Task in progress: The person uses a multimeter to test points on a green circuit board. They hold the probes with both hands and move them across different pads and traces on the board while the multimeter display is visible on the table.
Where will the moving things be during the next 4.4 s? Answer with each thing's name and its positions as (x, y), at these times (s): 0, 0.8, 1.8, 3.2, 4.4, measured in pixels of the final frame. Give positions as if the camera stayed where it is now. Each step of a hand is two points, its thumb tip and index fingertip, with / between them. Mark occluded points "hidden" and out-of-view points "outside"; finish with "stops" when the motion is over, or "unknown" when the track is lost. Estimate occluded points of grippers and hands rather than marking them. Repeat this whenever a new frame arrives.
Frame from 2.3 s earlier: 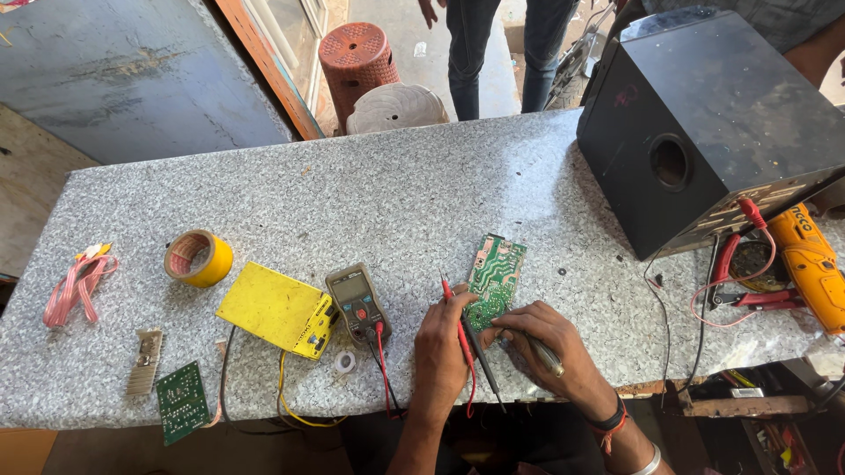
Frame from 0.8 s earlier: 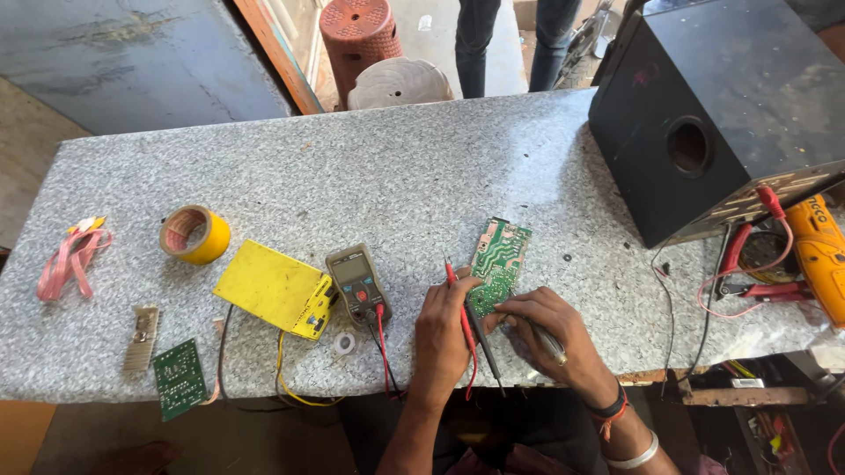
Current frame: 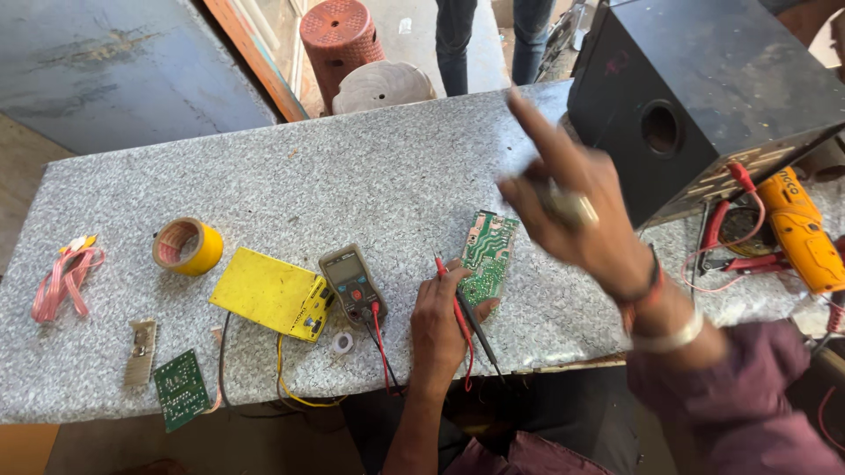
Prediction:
translucent yellowish tester screwdriver: (561, 201) outside (527, 319) (524, 324) (544, 325)
left hand: (495, 302)/(465, 269) (493, 301)/(467, 270) (491, 305)/(468, 278) (487, 304)/(466, 276) (472, 293)/(463, 267)
right hand: (508, 188)/(527, 105) (418, 19)/(443, 9) (496, 304)/(490, 286) (499, 313)/(487, 290) (520, 325)/(512, 305)

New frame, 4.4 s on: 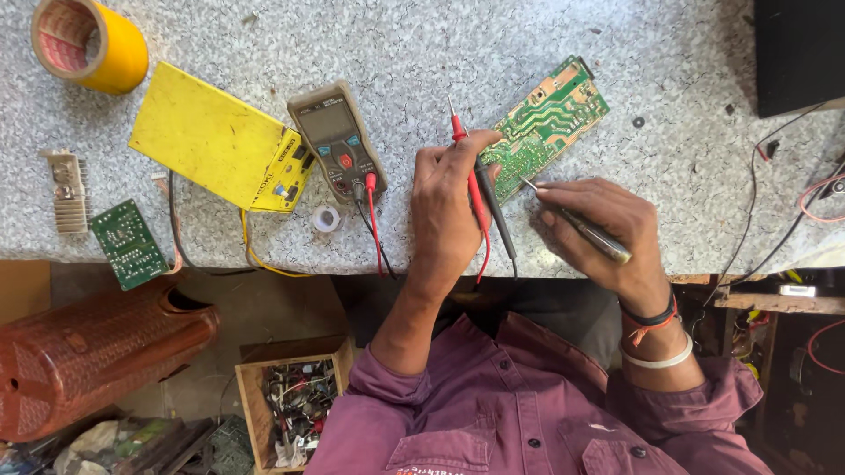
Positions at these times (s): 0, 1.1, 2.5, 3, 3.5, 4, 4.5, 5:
long green circuit board with copper pads: (539, 128) (542, 127) (538, 126) (537, 127) (535, 125) (533, 125) (520, 126) (522, 125)
translucent yellowish tester screwdriver: (581, 224) (574, 239) (687, 183) (666, 189) (603, 188) (600, 202) (597, 209) (606, 203)
left hand: (499, 169)/(495, 133) (502, 170)/(494, 142) (500, 172)/(489, 142) (501, 175)/(489, 143) (509, 176)/(494, 144) (510, 175)/(495, 150) stops
right hand: (551, 217)/(547, 192) (540, 224)/(535, 204) (694, 161)/(646, 178) (634, 168)/(613, 178) (547, 189)/(551, 179) (544, 196)/(548, 188) (544, 198)/(549, 187) (566, 188)/(563, 173)

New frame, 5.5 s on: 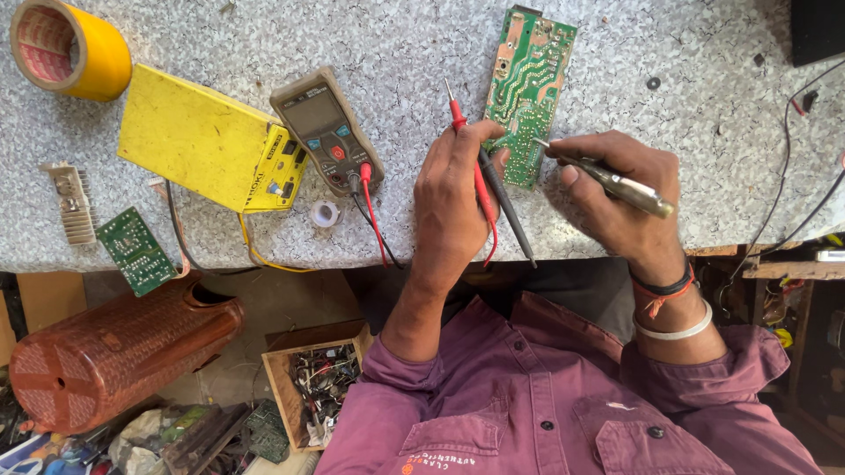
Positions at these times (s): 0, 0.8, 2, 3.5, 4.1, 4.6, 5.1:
right hand: (567, 172)/(560, 147) (566, 179)/(555, 157) (570, 177)/(553, 159) (568, 166)/(556, 161) (564, 175)/(550, 169) stops

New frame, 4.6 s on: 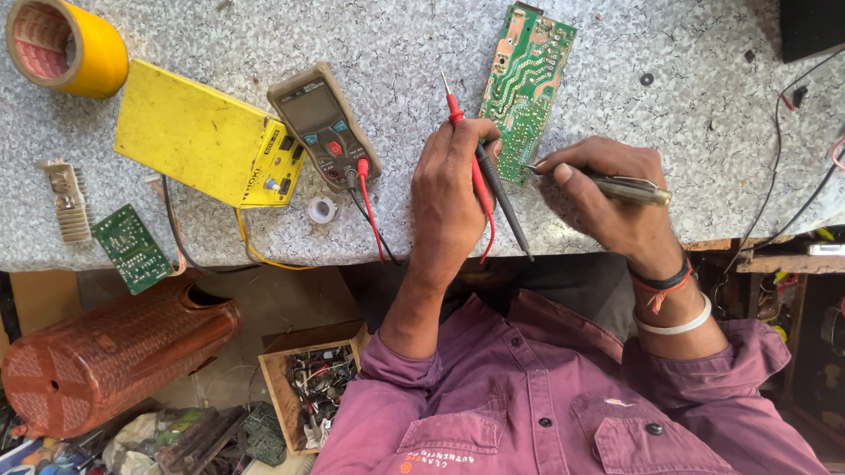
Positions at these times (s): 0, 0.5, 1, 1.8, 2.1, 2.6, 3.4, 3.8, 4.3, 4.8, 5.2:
long green circuit board with copper pads: (526, 95) (524, 95) (523, 94) (523, 97) (519, 100) (526, 94) (529, 84) (516, 79) stops
red multimeter probe: (469, 149) (469, 151) (469, 149) (469, 152) (466, 153) (468, 154) (461, 149) (435, 151) (452, 156) (458, 157) (476, 154)
black multimeter probe: (504, 202) (504, 203) (504, 202) (501, 201) (498, 205) (503, 200) (502, 195) (490, 187) (496, 199) (502, 207) (559, 168)
translucent yellowish tester screwdriver: (602, 183) (600, 183) (598, 181) (591, 188) (586, 184) (572, 192) (590, 179) (604, 166) (617, 110) (645, 72) (645, 72)
left hand: (483, 152)/(489, 130) (487, 151)/(488, 130) (484, 154)/(489, 127) (491, 140)/(491, 117) (489, 139)/(489, 111) (500, 142)/(486, 96) (482, 148)/(484, 101) (475, 138)/(454, 107) (473, 152)/(477, 116) (501, 147)/(481, 108) (524, 169)/(501, 104)
right hand: (559, 169)/(548, 164) (557, 167)/(545, 162) (555, 167)/(544, 160) (548, 184)/(540, 163) (547, 178)/(537, 156) (532, 190)/(520, 163) (546, 166)/(542, 142) (563, 149)/(575, 132) (580, 132)/(627, 91) (520, 204)/(528, 148) (561, 183)/(558, 157)

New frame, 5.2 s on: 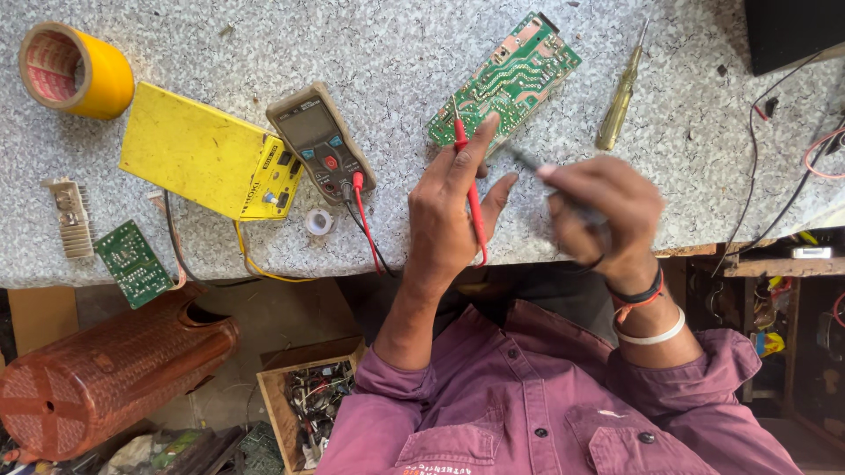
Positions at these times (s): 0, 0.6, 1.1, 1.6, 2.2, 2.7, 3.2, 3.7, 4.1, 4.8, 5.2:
long green circuit board with copper pads: (504, 90) (505, 94) (477, 85) stops
red multimeter probe: (467, 166) (457, 161) (470, 166) (483, 161) (486, 165) stops
black multimeter probe: (548, 178) (579, 156) (546, 157) (575, 148) (579, 150) (570, 151) (575, 150) (579, 149) (580, 138) (564, 137) (544, 142)
left hand: (515, 180)/(489, 119) (495, 181)/(446, 142) (492, 162)/(482, 125) (500, 165)/(492, 123) (504, 168)/(497, 128) (500, 167)/(496, 128) (509, 170)/(503, 126) stops
right hand: (551, 193)/(546, 168) (577, 164)/(578, 150) (552, 174)/(551, 145) (582, 156)/(578, 140) (585, 160)/(577, 146) (577, 161)/(571, 146) (584, 160)/(574, 146) (582, 155)/(576, 138) (586, 151)/(581, 132) (563, 154)/(563, 125) (548, 165)/(542, 132)

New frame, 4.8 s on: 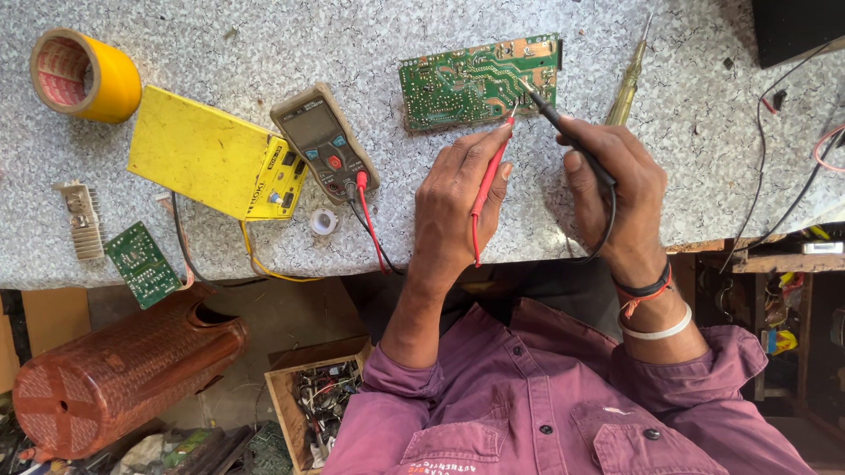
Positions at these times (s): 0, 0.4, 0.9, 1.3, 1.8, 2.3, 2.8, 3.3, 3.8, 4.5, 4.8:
black multimeter probe: (568, 133) (548, 139) (569, 139) (576, 147) (575, 148) (578, 147) (585, 147) (586, 146) (584, 147) (583, 139) (582, 138)
right hand: (567, 151)/(566, 121) (552, 162)/(545, 128) (571, 155)/(568, 131) (579, 157)/(574, 134) (585, 159)/(574, 135) (586, 158)/(575, 135) (590, 154)/(582, 133) stops

